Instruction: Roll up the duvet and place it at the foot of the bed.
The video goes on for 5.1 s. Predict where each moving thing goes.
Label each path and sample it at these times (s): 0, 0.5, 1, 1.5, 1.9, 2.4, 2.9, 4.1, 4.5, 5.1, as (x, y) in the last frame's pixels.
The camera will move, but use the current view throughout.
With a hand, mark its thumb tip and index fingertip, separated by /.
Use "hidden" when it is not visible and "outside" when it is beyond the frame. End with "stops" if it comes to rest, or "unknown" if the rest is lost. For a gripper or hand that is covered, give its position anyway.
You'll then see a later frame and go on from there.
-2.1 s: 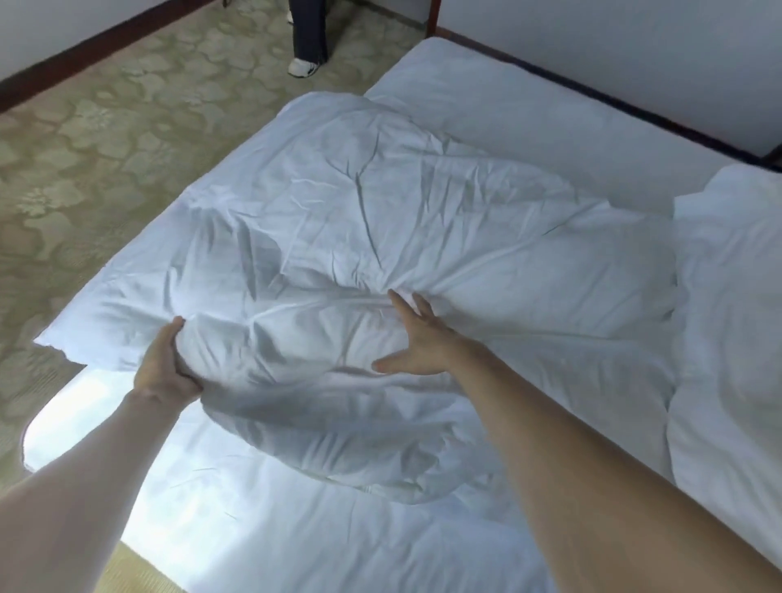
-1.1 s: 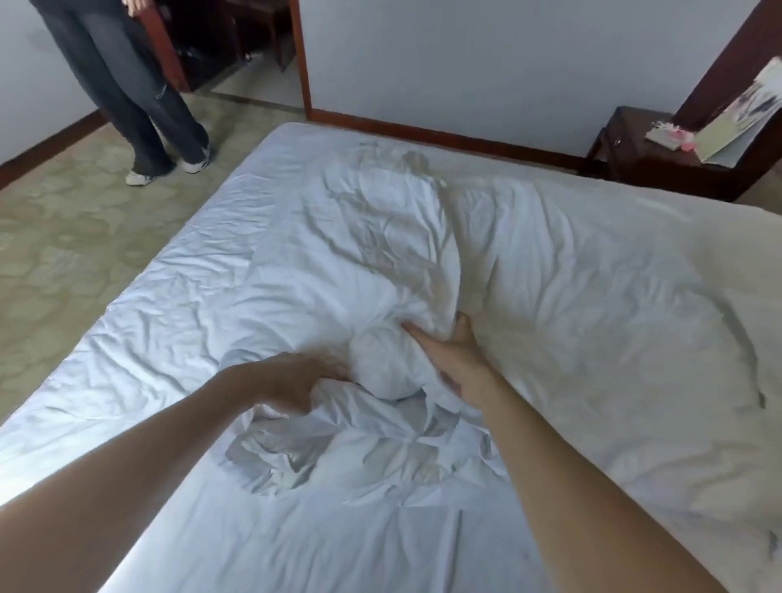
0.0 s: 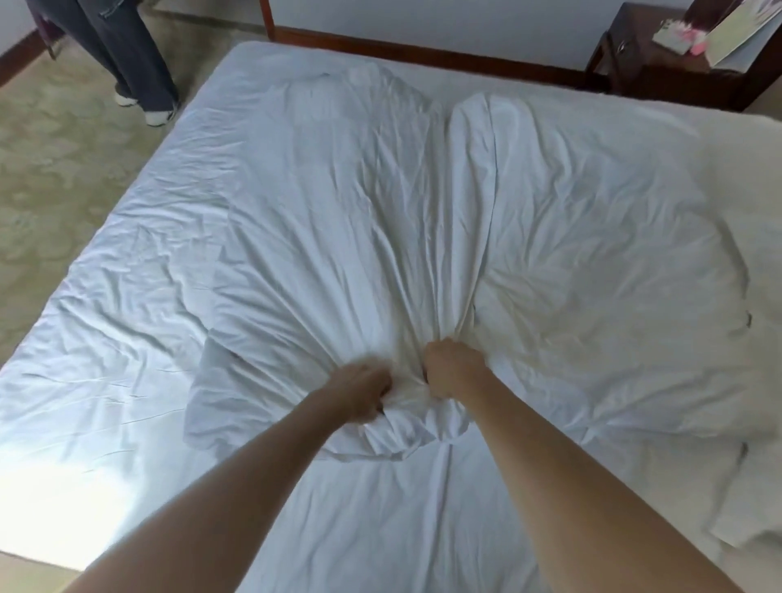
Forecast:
white duvet: (452, 263) (456, 239) (382, 269) (428, 253) (383, 246) (397, 257) (417, 212) (488, 289) (504, 269) (530, 264)
left hand: (379, 407)/(379, 395) (390, 380)/(384, 374) (335, 241)/(302, 200) (393, 282)/(383, 251) (341, 168)/(336, 170) (390, 217)/(374, 183) (371, 249)/(360, 225) (504, 375)/(467, 320) (603, 372)/(545, 327) (560, 386)/(526, 326)
right hand: (437, 367)/(433, 358) (391, 262)/(396, 247) (359, 211)/(406, 199) (424, 260)/(452, 247) (376, 158)/(388, 138) (381, 200)/(394, 178) (379, 233)/(400, 212) (486, 334)/(494, 301) (704, 358)/(738, 328) (712, 351)/(749, 363)

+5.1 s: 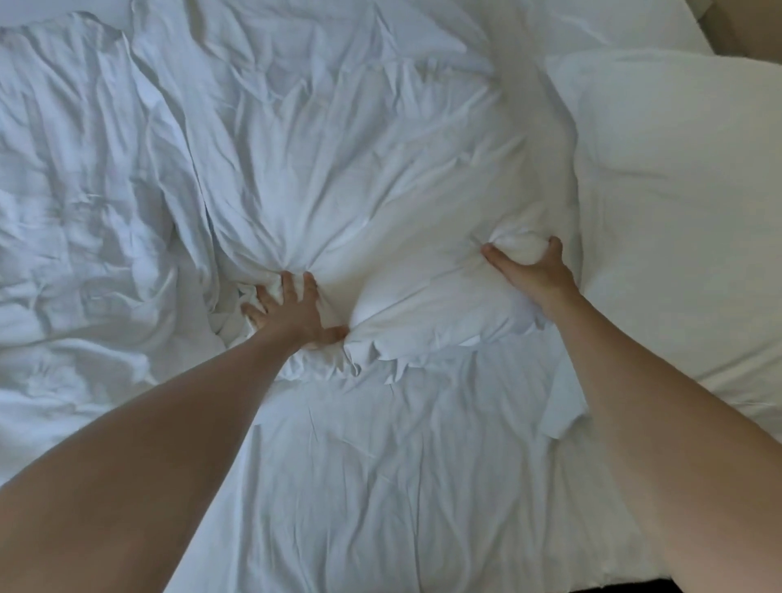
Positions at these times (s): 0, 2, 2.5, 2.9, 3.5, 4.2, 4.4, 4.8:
white duvet: (257, 196) outside outside outside outside outside outside outside
left hand: (351, 328)/(307, 269) outside outside outside outside outside outside (23, 149)/outside
right hand: (485, 242)/(550, 239) outside outside outside outside outside outside/(24, 64) (6, 133)/(58, 85)

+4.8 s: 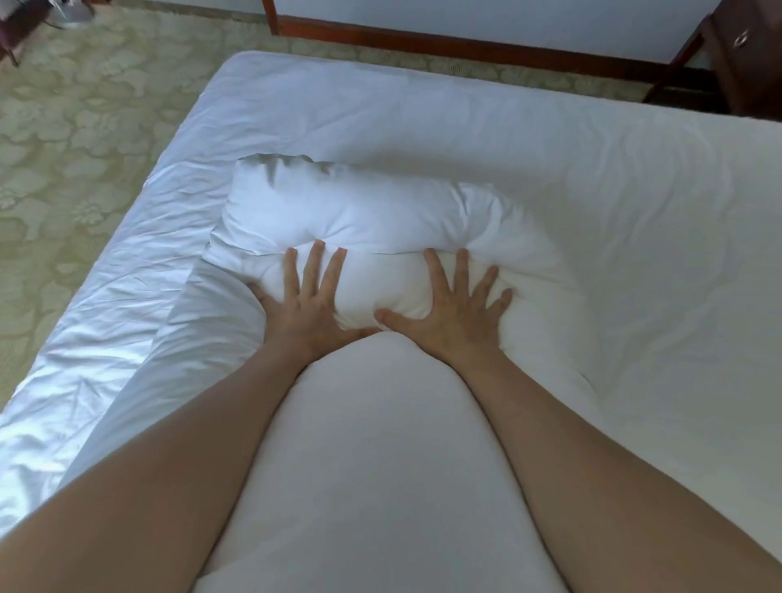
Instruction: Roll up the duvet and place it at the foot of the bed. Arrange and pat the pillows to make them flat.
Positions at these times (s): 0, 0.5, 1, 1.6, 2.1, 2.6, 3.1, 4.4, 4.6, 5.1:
white duvet: (391, 379) (384, 424) (360, 556) (374, 560) (373, 590) (545, 590) (545, 590) (545, 590) (545, 590) outside
left hand: (382, 326)/(339, 250) (354, 393)/(331, 328) outside outside outside outside outside outside outside outside
right hand: (379, 312)/(433, 250) (395, 412)/(452, 338) outside outside outside outside outside outside outside outside

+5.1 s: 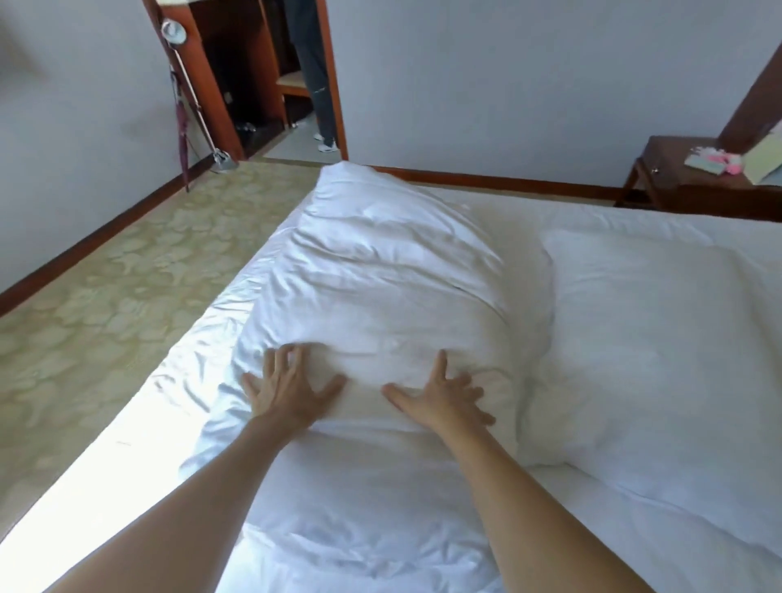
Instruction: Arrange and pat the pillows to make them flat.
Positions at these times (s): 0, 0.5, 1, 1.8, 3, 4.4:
white duvet: (373, 355) (374, 351) (372, 346) (358, 355) outside outside
left hand: (346, 374)/(310, 345) (299, 372)/(249, 365) (295, 371)/(252, 381) (274, 358)/(243, 403) unknown
right hand: (385, 385)/(447, 350) (372, 385)/(456, 354) (371, 376)/(446, 357) (421, 332)/(457, 344) unknown

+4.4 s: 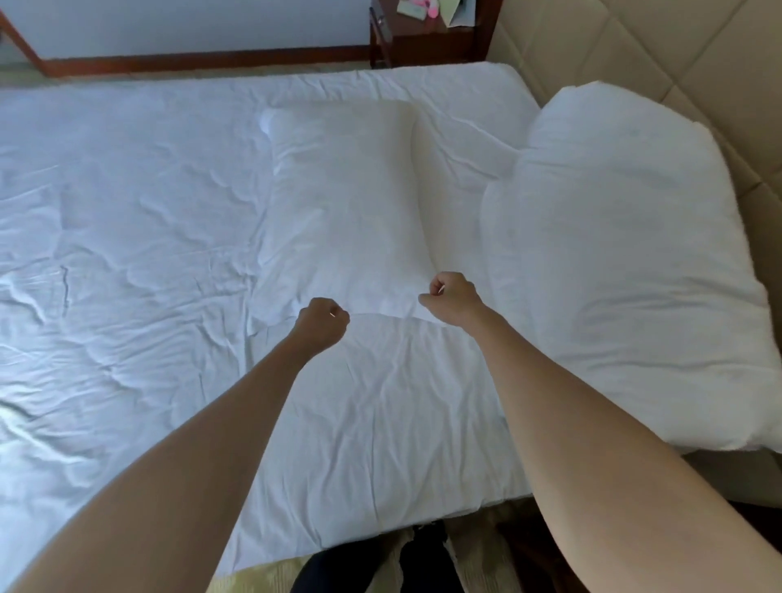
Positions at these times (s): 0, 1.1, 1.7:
white pillow: (345, 214) (348, 196) (355, 178)
left hand: (341, 316)/(346, 325) (336, 250)/(308, 243) (303, 137)/(295, 130)
right hand: (426, 298)/(431, 298) (367, 221)/(399, 203) (420, 93)/(424, 99)

